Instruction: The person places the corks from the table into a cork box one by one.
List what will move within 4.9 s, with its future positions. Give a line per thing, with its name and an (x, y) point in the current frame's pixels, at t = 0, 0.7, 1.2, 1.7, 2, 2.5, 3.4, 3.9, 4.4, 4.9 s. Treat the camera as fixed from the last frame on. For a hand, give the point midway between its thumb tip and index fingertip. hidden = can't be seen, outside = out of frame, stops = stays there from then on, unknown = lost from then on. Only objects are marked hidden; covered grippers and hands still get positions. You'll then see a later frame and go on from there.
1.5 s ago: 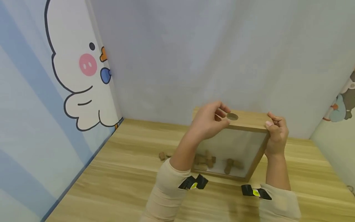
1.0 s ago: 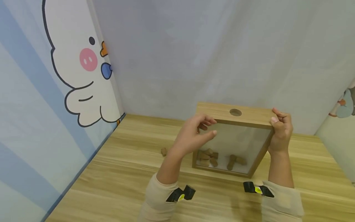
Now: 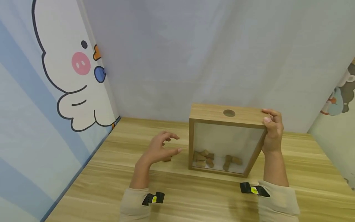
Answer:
brown cork: (160, 154) (160, 154) (160, 154) (160, 152) (160, 150) (163, 152) (172, 137) (174, 122) (180, 107) (195, 99)
left hand: (178, 142) (163, 148) (162, 150) (159, 151) (160, 150) (163, 151) (172, 136) (174, 122) (181, 107) (195, 101)

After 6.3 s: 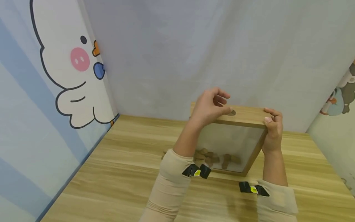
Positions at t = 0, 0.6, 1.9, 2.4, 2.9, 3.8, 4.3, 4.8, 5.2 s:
brown cork: (165, 157) (165, 157) (165, 157) (165, 157) (165, 157) (165, 158) (169, 154) (177, 147) (180, 139)
left hand: (225, 105) (213, 134) (175, 154) (167, 154) (166, 156) (165, 156) (168, 151) (175, 146) (178, 138)

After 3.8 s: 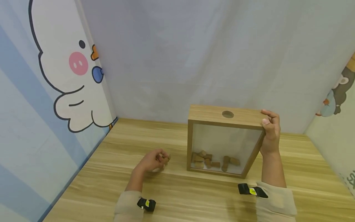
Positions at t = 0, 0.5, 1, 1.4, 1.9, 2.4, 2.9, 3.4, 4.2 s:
brown cork: (165, 160) (168, 156) (176, 150) (179, 141) (182, 134) (187, 125) (193, 113) (204, 103) (227, 105)
left hand: (165, 158) (168, 154) (174, 149) (178, 140) (180, 134) (184, 125) (190, 114) (201, 105) (223, 107)

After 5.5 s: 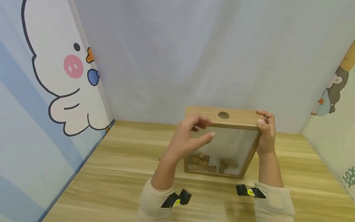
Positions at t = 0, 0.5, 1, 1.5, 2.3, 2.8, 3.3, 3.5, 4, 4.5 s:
light tan cork: hidden hidden (164, 159) (164, 158) (166, 158) (172, 148) (178, 134) (177, 125) (188, 109) (211, 102)
left hand: (209, 128) (183, 141) (164, 147) (164, 154) (166, 154) (171, 146) (178, 133) (177, 124) (188, 110) (209, 103)

